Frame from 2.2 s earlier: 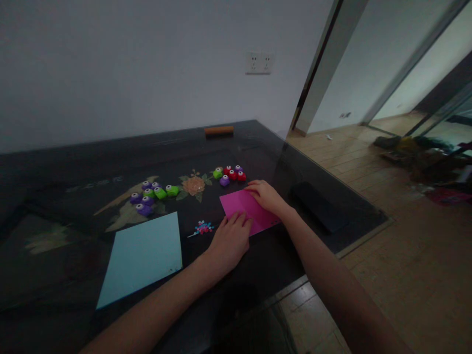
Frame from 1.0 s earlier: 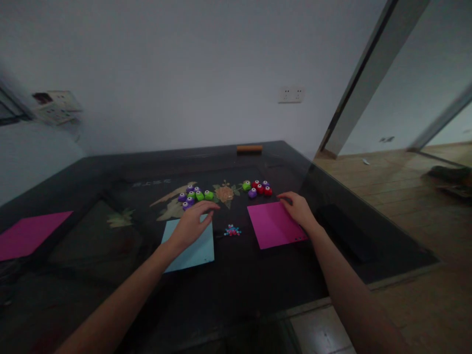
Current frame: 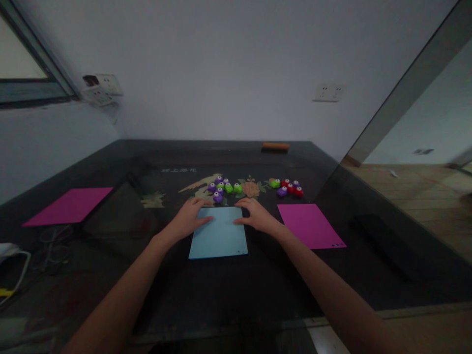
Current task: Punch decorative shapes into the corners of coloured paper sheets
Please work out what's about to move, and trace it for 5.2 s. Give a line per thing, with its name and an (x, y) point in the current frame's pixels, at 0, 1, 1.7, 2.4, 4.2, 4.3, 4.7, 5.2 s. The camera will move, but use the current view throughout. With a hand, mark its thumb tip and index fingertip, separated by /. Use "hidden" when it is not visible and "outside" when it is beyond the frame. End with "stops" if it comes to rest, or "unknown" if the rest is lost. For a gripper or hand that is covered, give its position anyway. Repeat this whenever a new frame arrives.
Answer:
light blue paper sheet: (219, 231) (220, 230) (219, 228) (225, 204) (188, 184) (188, 183) (192, 184) (205, 190)
green craft punch: (237, 188) (237, 188) (237, 188) (237, 188) (237, 188) (237, 188) (239, 189) (248, 195)
left hand: (212, 217)/(212, 206) (211, 226)/(211, 208) (206, 208)/(204, 206) (217, 214)/(216, 207) (206, 195)/(206, 197) (206, 195)/(206, 197) (210, 198)/(210, 203) (220, 205)/(219, 208)
right hand: (234, 223)/(234, 206) (232, 229)/(232, 205) (234, 222)/(234, 205) (241, 205)/(238, 202) unknown

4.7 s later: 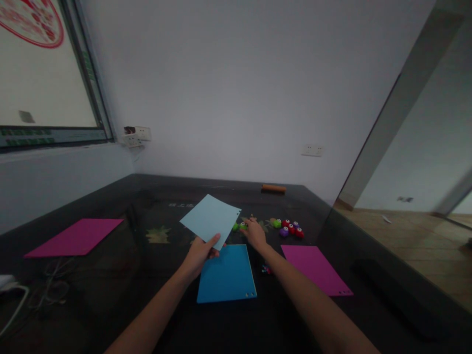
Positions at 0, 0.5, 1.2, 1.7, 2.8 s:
light blue paper sheet: (211, 220) (220, 226) (234, 235) (233, 234) (237, 237)
green craft punch: (244, 227) (254, 233) (278, 247) stops
left hand: (223, 234)/(221, 239) (232, 242)/(229, 245) (248, 255)/(244, 268) (247, 258)/(245, 280) (251, 264)/(238, 285)
right hand: (242, 231)/(243, 225) (252, 236)/(251, 229) (272, 254)/(270, 242) (277, 245)/(272, 237) (277, 247)/(273, 241)

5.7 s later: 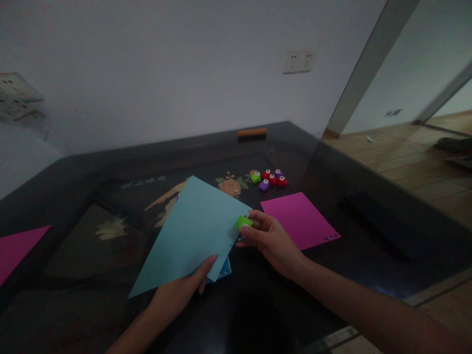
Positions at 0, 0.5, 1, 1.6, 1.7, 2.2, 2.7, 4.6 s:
left hand: (206, 266)/(209, 267) (196, 278)/(208, 264) (197, 276)/(207, 263) (200, 276)/(207, 264) (200, 276)/(207, 264) (199, 279)/(208, 265) (199, 278)/(209, 266) (193, 287)/(207, 265)

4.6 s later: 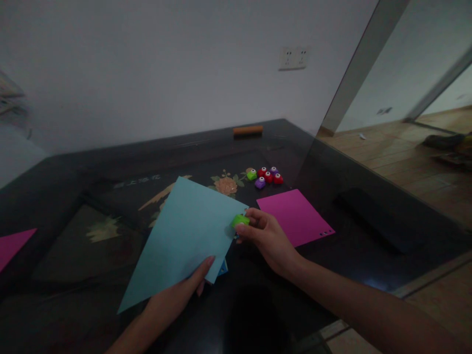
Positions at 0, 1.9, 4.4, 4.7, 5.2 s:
left hand: (190, 286)/(204, 264) (190, 287)/(209, 266) (212, 266)/(205, 294) (197, 258)/(193, 246) (208, 253)/(203, 287)

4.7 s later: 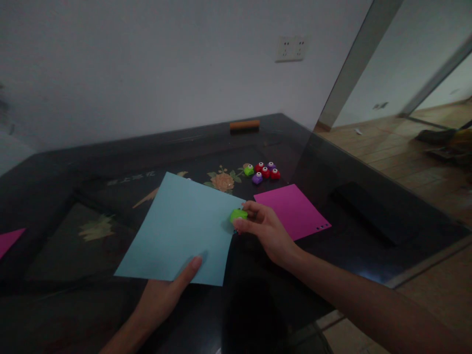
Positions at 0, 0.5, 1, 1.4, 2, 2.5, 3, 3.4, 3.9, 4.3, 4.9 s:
light blue paper sheet: (184, 230) (186, 227) (189, 229) (187, 228) (177, 224) (175, 222) (174, 222) (176, 222) (177, 223) (178, 221) (164, 213)
green craft punch: (239, 216) (241, 214) (241, 214) (240, 213) (237, 209) (248, 200) (250, 197) (244, 208) (243, 212) (242, 204) (246, 202)
left hand: (193, 254)/(190, 243) (205, 249)/(200, 283) (204, 246)/(200, 282) (206, 246)/(198, 282) (194, 243)/(191, 274) (193, 242)/(187, 273) (193, 240)/(187, 270) (193, 241)/(188, 269) (196, 243)/(188, 262) (197, 244)/(189, 264) (190, 236)/(181, 255)
right hand: (232, 224)/(239, 215) (234, 221)/(242, 214) (234, 220)/(239, 212) (235, 218)/(238, 206) (238, 208)/(233, 204) (251, 189)/(236, 200) (251, 187)/(244, 199) (241, 199)/(241, 210) (240, 203)/(244, 215) (241, 200)/(239, 208) (239, 210)/(239, 196)

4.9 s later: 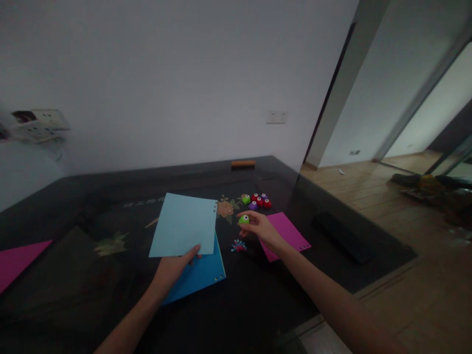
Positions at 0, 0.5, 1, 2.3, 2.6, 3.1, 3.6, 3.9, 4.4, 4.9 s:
light blue paper sheet: (185, 225) (191, 223) (202, 226) (228, 246) (232, 241) (245, 232) (282, 219) (282, 229) (281, 234) (280, 234)
green craft punch: (244, 220) (271, 193) (275, 200) stops
left hand: (202, 244)/(193, 261) (202, 244)/(194, 259) (203, 244)/(198, 258) (215, 256)/(209, 269) (211, 250)/(209, 248) (227, 239)/(218, 221) (265, 224)/(262, 220) (266, 234)/(264, 229) (265, 241)/(263, 234) (278, 259)/(280, 241)
right hand: (239, 226)/(238, 217) (268, 196)/(269, 193) (273, 201)/(275, 198) (253, 237)/(252, 233) (254, 236)/(255, 233) (263, 223)/(264, 222) (293, 212)/(291, 209) (293, 217)/(290, 212) (289, 220)/(286, 215) (290, 219)/(286, 214)

